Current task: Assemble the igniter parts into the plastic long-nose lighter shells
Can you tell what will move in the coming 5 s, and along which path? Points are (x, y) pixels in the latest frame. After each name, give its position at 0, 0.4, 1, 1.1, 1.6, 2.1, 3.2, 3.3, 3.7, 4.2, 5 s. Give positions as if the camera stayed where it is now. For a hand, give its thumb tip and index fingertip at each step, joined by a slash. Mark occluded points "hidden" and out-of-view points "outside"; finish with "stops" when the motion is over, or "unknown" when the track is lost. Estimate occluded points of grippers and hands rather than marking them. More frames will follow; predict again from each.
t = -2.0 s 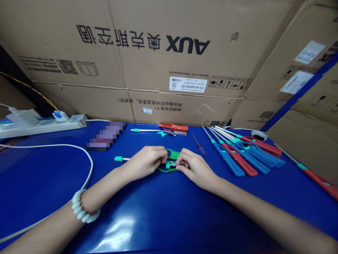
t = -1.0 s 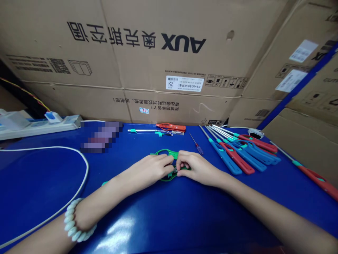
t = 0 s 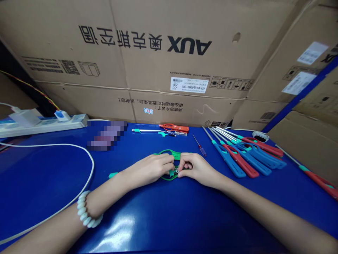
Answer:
left hand: (172, 169)/(170, 173) (172, 169)/(170, 173) (172, 167)/(169, 173) (172, 167)/(169, 172) (171, 167)/(171, 171) (170, 168)/(170, 172) (169, 167)/(170, 171) (170, 168)/(170, 171) (170, 168)/(169, 171) (169, 169)/(168, 173) (160, 162)/(164, 166)
right hand: (177, 176)/(181, 174) (179, 173)/(182, 175) (180, 169)/(180, 172) (180, 169)/(180, 172) (180, 170)/(178, 172) (179, 169)/(179, 171) (179, 171)/(179, 173) (179, 171)/(178, 173) (177, 171)/(179, 174) (177, 172)/(178, 176) (187, 181)/(176, 176)

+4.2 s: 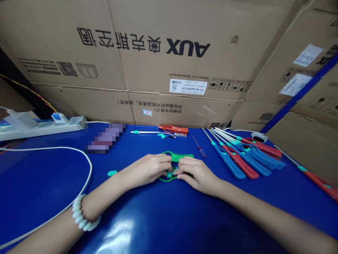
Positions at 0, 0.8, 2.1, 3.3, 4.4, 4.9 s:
green lighter shell cover half: (175, 157) (175, 157) (175, 157) (175, 157) (173, 158) (178, 148)
teal plastic nozzle collar: (112, 173) hidden hidden (116, 168) hidden hidden
left hand: (169, 171)/(168, 175) (159, 164)/(164, 169) (158, 167)/(162, 171) (162, 163)/(164, 171) (153, 157)/(156, 158) (158, 150)/(162, 151)
right hand: (177, 175)/(178, 178) (187, 183)/(176, 178) (176, 177)/(171, 170) (192, 151)/(187, 151) (197, 150)/(198, 153) (197, 141)/(189, 142)

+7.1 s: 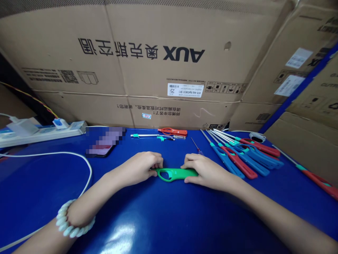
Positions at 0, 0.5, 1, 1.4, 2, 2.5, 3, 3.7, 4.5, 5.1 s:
green long-nose lighter body with igniter: (172, 176) (173, 176) (172, 170) (173, 169) (174, 168) (175, 169) (175, 164) (190, 155) (179, 168) (176, 165)
green lighter shell cover half: (175, 174) (176, 175) (176, 168) (175, 167) (176, 167) (177, 168) (177, 162) (191, 154) (180, 168) (177, 164)
teal plastic nozzle collar: hidden (121, 164) (119, 164) (124, 158) (125, 156) (119, 162) (117, 161) (149, 144) (171, 168) (170, 164)
left hand: (153, 172)/(158, 173) (154, 170)/(161, 172) (154, 166)/(159, 168) (159, 163)/(162, 166) (163, 163)/(164, 167) (168, 167)/(166, 169) (166, 161)/(164, 165) (150, 144)/(149, 140) (172, 169)/(164, 173) (171, 163)/(165, 167)
right hand: (184, 182)/(181, 172) (184, 185)/(182, 174) (184, 174)/(184, 174) (182, 175)/(185, 173) (179, 174)/(181, 172) (179, 176)/(181, 172) (183, 169)/(183, 167) (190, 159)/(193, 158) (187, 165)/(184, 168) (184, 165)/(184, 166)

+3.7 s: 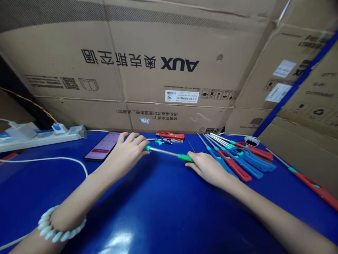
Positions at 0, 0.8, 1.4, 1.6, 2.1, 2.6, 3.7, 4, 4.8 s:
green long-nose lighter body with igniter: (187, 159) (176, 172) (173, 169) (170, 158) (177, 172) (173, 176) stops
green lighter shell cover half: (188, 158) (177, 171) (174, 168) (176, 157) (181, 171) (178, 175) stops
teal plastic nozzle collar: (147, 148) (168, 172) (167, 168) (154, 156) (141, 177) (139, 176) (138, 177) hidden hidden
left hand: (148, 148)/(147, 144) (169, 172)/(161, 177) (168, 166)/(162, 171) (155, 157)/(150, 162) (178, 176)/(178, 174) (174, 180)/(179, 178) (173, 180)/(178, 178) stops
right hand: (187, 163)/(190, 162) (184, 169)/(181, 172) (181, 168)/(181, 170) (186, 165)/(188, 163) (183, 179)/(182, 170) (194, 162)/(193, 165) (182, 165)/(182, 168) (179, 170)/(182, 172) (181, 171)/(184, 176)

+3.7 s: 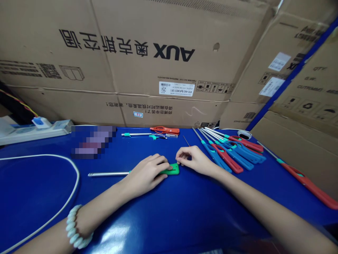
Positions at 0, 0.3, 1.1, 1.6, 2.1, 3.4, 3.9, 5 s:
small purple-handled screwdriver: (186, 141) (186, 141) (186, 141) (189, 146) (196, 135) (189, 144) (183, 147) (181, 148)
right hand: (176, 160)/(177, 162) (174, 164)/(176, 167) (176, 165)/(178, 170) (190, 151)/(195, 150) (199, 133)/(199, 132) (186, 146)/(185, 145) (180, 152)/(177, 137) (177, 148)/(172, 142)

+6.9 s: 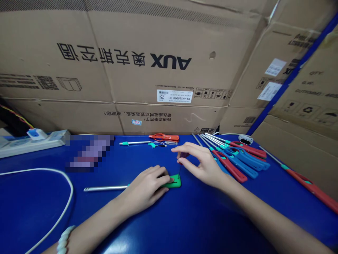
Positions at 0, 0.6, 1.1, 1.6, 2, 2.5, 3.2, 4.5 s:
green long-nose lighter body with igniter: (170, 182) (170, 182) (169, 182) (169, 182) (169, 182) (170, 181) (169, 182) (189, 193)
green lighter shell cover half: (173, 181) (174, 180) (173, 180) (173, 180) (173, 180) (173, 180) (173, 180) (193, 196)
left hand: (167, 186)/(173, 184) (168, 186)/(172, 184) (168, 186)/(171, 184) (168, 186)/(171, 184) (168, 186)/(172, 184) (168, 187)/(172, 184) (169, 187)/(172, 185) (144, 151)/(149, 152)
right hand: (180, 158)/(172, 154) (178, 159)/(168, 149) (178, 155)/(170, 149) (178, 158)/(168, 147) (181, 158)/(173, 152) (179, 159)/(170, 155) (179, 158)/(170, 156) (194, 208)/(182, 179)

